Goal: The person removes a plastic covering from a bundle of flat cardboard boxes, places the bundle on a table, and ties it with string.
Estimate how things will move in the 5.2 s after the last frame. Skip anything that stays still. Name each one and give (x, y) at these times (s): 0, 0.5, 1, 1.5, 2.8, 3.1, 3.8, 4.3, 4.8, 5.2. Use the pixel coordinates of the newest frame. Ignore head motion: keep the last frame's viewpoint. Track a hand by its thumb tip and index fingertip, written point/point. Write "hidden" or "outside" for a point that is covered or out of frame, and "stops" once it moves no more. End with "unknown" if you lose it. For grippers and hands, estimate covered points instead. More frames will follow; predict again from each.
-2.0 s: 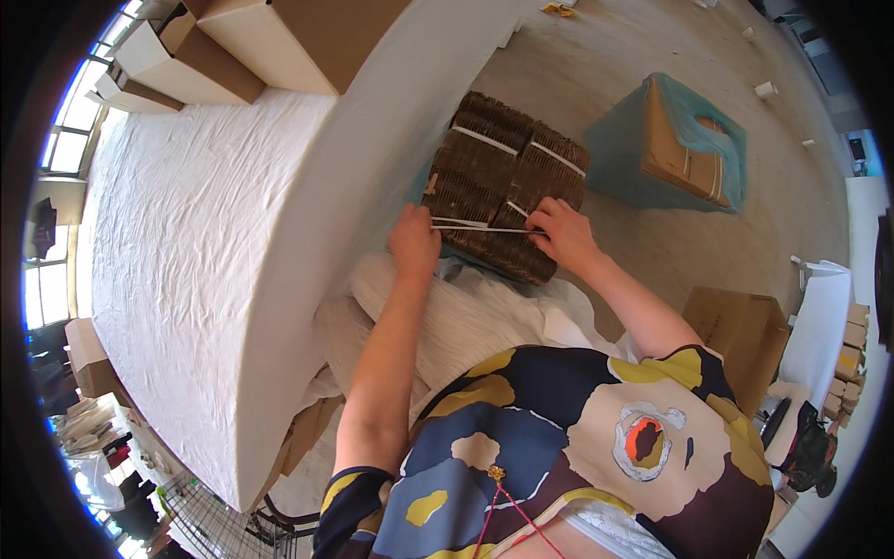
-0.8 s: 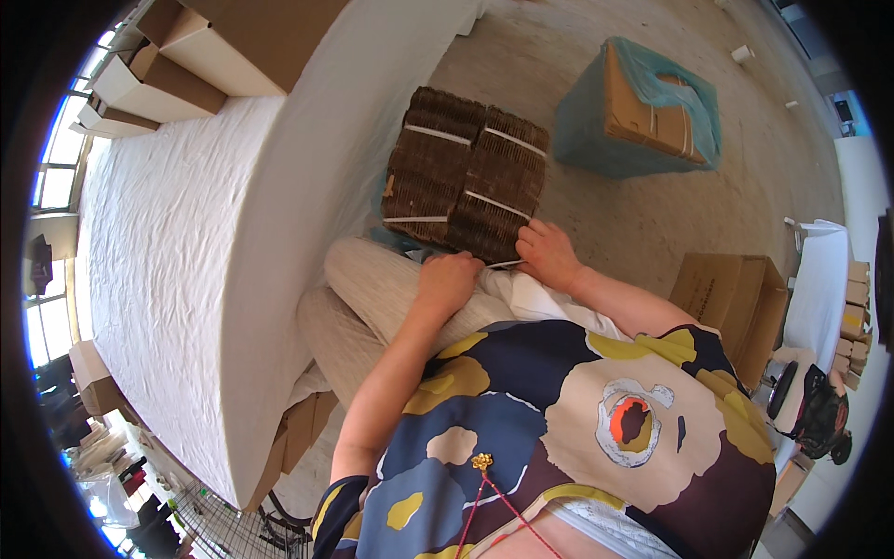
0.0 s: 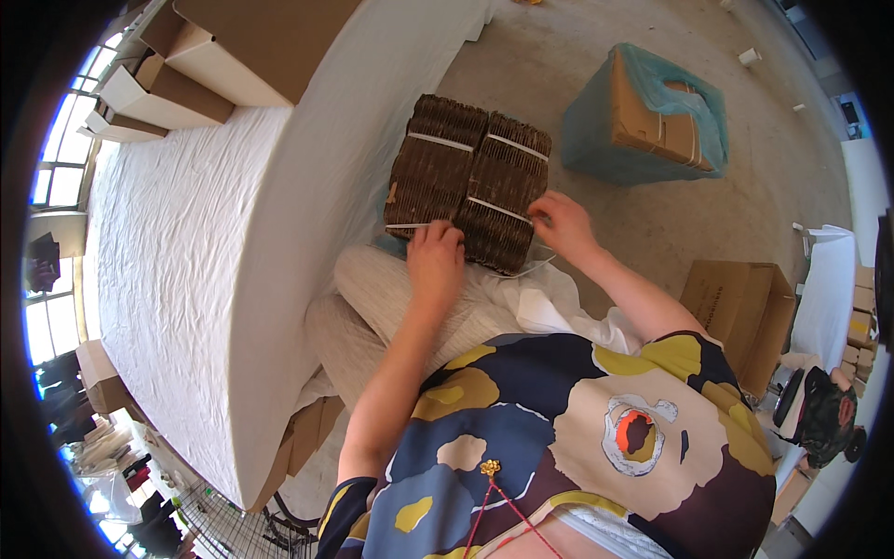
bundle of flat cardboard boxes: (504, 190) (504, 190) (502, 189) (503, 190) (312, 278) (161, 358) (177, 352) (168, 391) stops
white string: (497, 208) (497, 208) (479, 202) (475, 200) (344, 353) (108, 366) (161, 413) stops
white string: (518, 147) (518, 147) (516, 146) (516, 146) (186, 132) (55, 307) (128, 325) stops
left hand: (457, 249)/(460, 234) (448, 243)/(448, 211) (448, 242)/(449, 211) (443, 237)/(450, 211) (268, 393)/(330, 326) (163, 485)/(155, 425) (192, 473)/(188, 463) (277, 420)/(248, 421) (428, 248)/(401, 231) (435, 216)/(400, 210)
right hand: (537, 221)/(535, 215) (509, 214)/(507, 208) (502, 215)/(504, 209) (487, 206)/(496, 207) (780, 183)/(734, 213) (129, 361)/(163, 347) (250, 297)/(242, 293) (465, 143)/(464, 137) (464, 146)/(466, 138) (460, 154)/(469, 148)

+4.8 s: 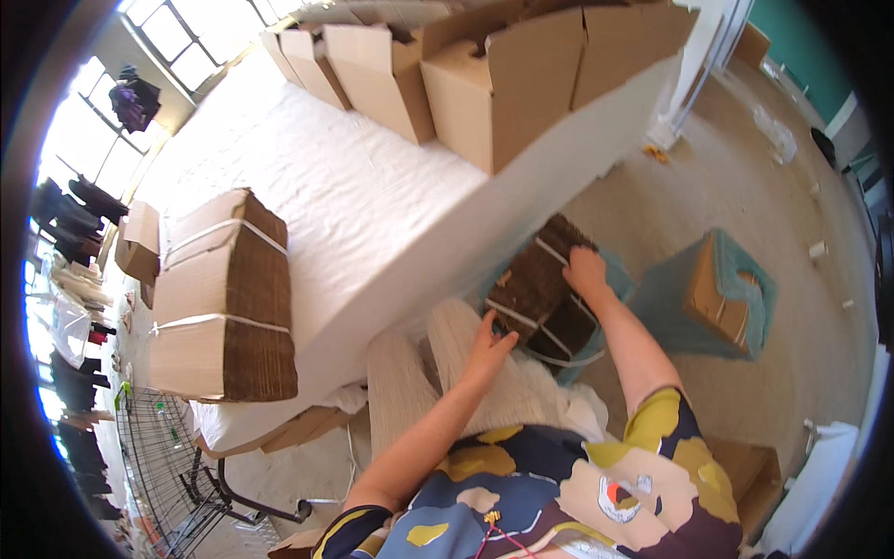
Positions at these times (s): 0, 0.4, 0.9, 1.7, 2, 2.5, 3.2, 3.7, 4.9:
bundle of flat cardboard boxes: (539, 277) (548, 276) (572, 282) (549, 292) (546, 292) (548, 294) (617, 373) (587, 364) (587, 364)
blue plastic bag holding cardboard: (573, 324) (573, 324) (573, 324) (573, 324) (586, 308) (583, 321) (611, 335) (588, 356) hidden
thin white packing strap: (570, 363) (570, 363) (570, 363) (570, 363) (570, 363) (599, 340) hidden hidden hidden
white string: (223, 317) (223, 317) (223, 317) (223, 317) (223, 317) (223, 317) (223, 317) (223, 317) (192, 319)
white string: (237, 222) (237, 222) (237, 222) (237, 222) (237, 222) (237, 222) (237, 222) (237, 222) (193, 246)
left hand: (514, 335)/(495, 312) (523, 313)/(494, 294) (541, 327)/(526, 296) (512, 313)/(489, 302) (489, 285)/(469, 283) (510, 290)/(494, 298) (584, 364)/(593, 334) (526, 327)/(524, 290) (164, 353)/(172, 333)
right hand: (569, 268)/(573, 262) (563, 273)/(571, 271) (601, 264)/(606, 265) (571, 270)/(575, 273) (600, 312)/(614, 329) (602, 362)/(607, 363) (596, 451)/(602, 450) (598, 416)/(605, 416) (250, 336)/(257, 258)

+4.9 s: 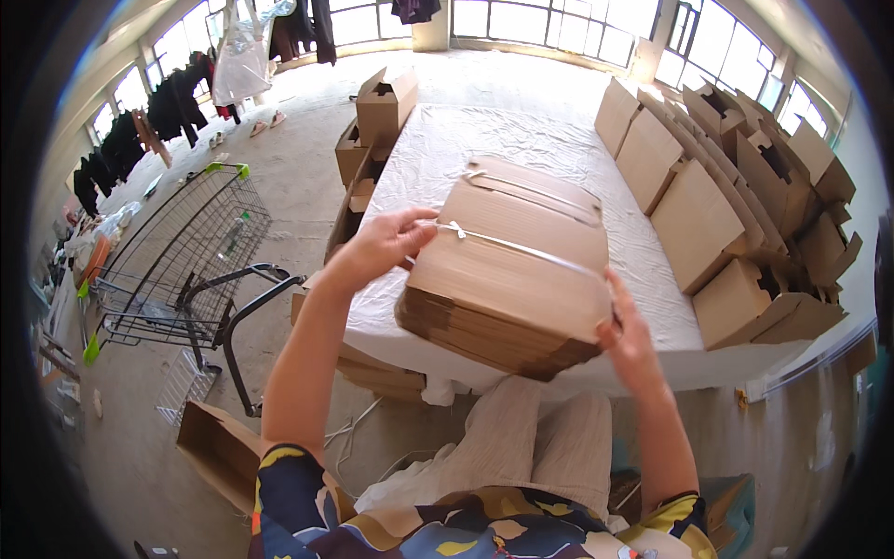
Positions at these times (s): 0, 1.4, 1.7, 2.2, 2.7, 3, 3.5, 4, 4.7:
white string: (517, 247) (523, 259) (523, 260) (521, 260) (522, 257) (516, 258) (511, 264) stops
white string: (531, 191) (503, 192) stops
left hand: (436, 228)/(438, 218) (488, 257)/(485, 257) (497, 258)/(501, 256) (489, 262)/(490, 263) (494, 255)/(495, 260) (485, 246)/(484, 248) (464, 249)/(463, 244) (494, 275)/(477, 268) (480, 261)/(479, 259)
right hand: (590, 323)/(607, 274) (525, 223)/(520, 213) (525, 221)/(519, 212) (524, 223)/(518, 213) (524, 223)/(519, 213) (523, 222)/(517, 212) (516, 230)/(514, 215) (515, 232)/(513, 219) (513, 231)/(508, 219)

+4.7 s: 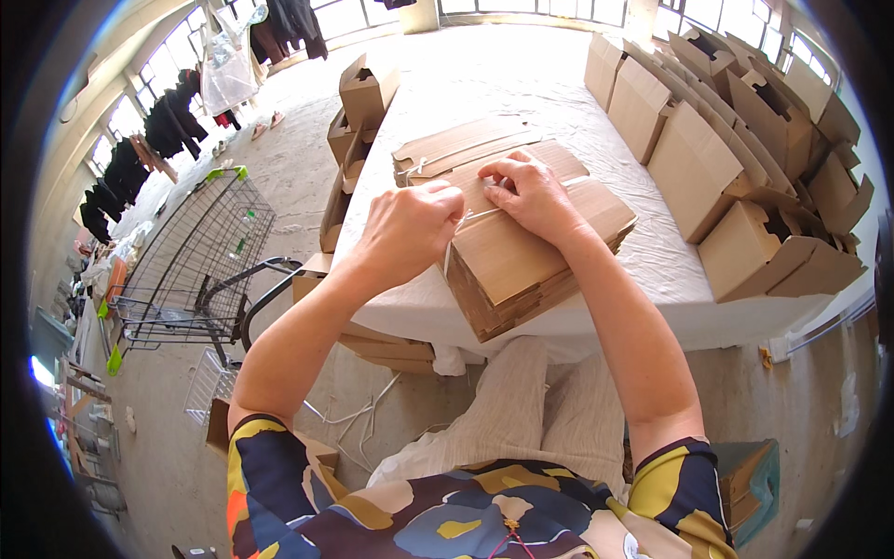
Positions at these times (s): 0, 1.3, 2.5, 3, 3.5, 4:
white string: (482, 215) (465, 222) (464, 221) (466, 222) (455, 218) (457, 224)
left hand: (449, 217)/(447, 215) (450, 218)/(457, 201) (451, 218)/(440, 214) (446, 224)/(444, 222) (394, 238)/(400, 243) (354, 269)/(358, 262)
right hand: (489, 187)/(484, 177) (478, 218)/(471, 212) (478, 218)/(471, 212) (479, 218)/(469, 215) (482, 210)/(473, 211) (492, 197)/(480, 201)

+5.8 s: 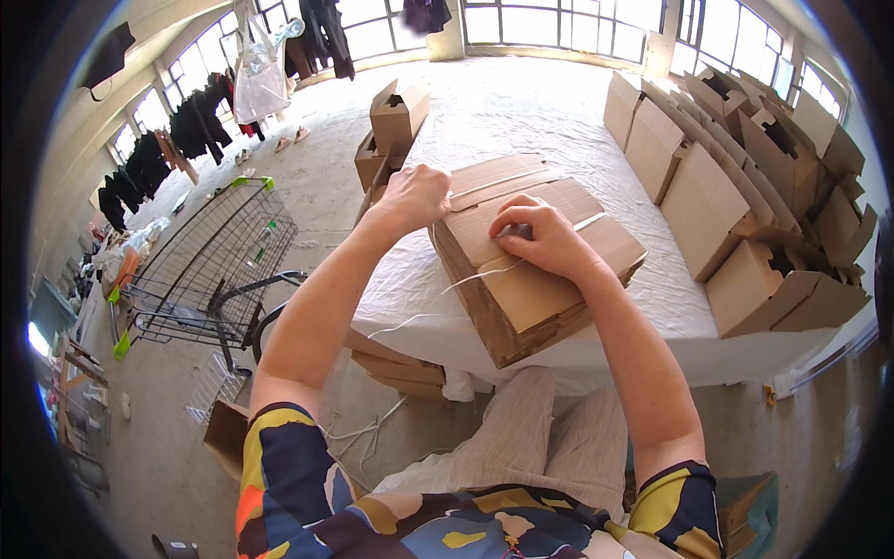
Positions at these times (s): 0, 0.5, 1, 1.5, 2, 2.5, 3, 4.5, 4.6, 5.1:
white string: (482, 186) (477, 186) (473, 188) (453, 193) (436, 200) (441, 198) (443, 197) (427, 210) stops
left hand: (438, 195)/(433, 194) (430, 198)/(426, 198) (435, 207)/(428, 204) (436, 193)/(434, 194) (422, 204)/(424, 198) (434, 197)/(440, 197) (442, 194)/(452, 194) (415, 217)/(417, 213) stops
right hand: (503, 241)/(498, 237) (502, 241)/(498, 234) (501, 241)/(496, 237) (480, 210)/(482, 209) (463, 193)/(463, 193) stops

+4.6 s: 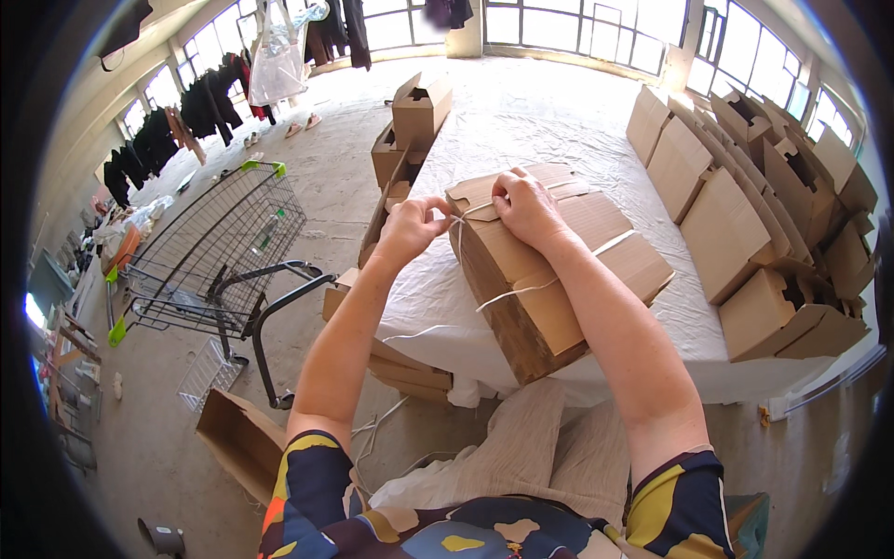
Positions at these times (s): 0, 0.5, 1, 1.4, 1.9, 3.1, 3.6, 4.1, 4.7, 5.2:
white string: (514, 292) (514, 292) (514, 292) (514, 292) (514, 292) (533, 292) (322, 336) (278, 443) hidden hidden
white string: (465, 215) (467, 214) (456, 215) (473, 209) (527, 227) (537, 213) (295, 306) (262, 429) hidden hidden
left hand: (446, 224)/(446, 217) (450, 218)/(450, 217) (405, 235)/(404, 239) (343, 273)/(341, 262) (422, 284)/(404, 264) (435, 290)/(439, 304) (158, 329)/(170, 335) (213, 419)/(206, 422) (454, 285)/(436, 259) (486, 306)/(477, 284)
right hand: (495, 195)/(497, 197) (496, 195)/(499, 197) (496, 195)/(498, 197) (495, 193)/(496, 195) (550, 205)/(546, 209) (629, 259)/(624, 243) (633, 258)/(628, 242) (623, 258)/(617, 243) (660, 234)/(657, 228) (647, 262)/(627, 264)

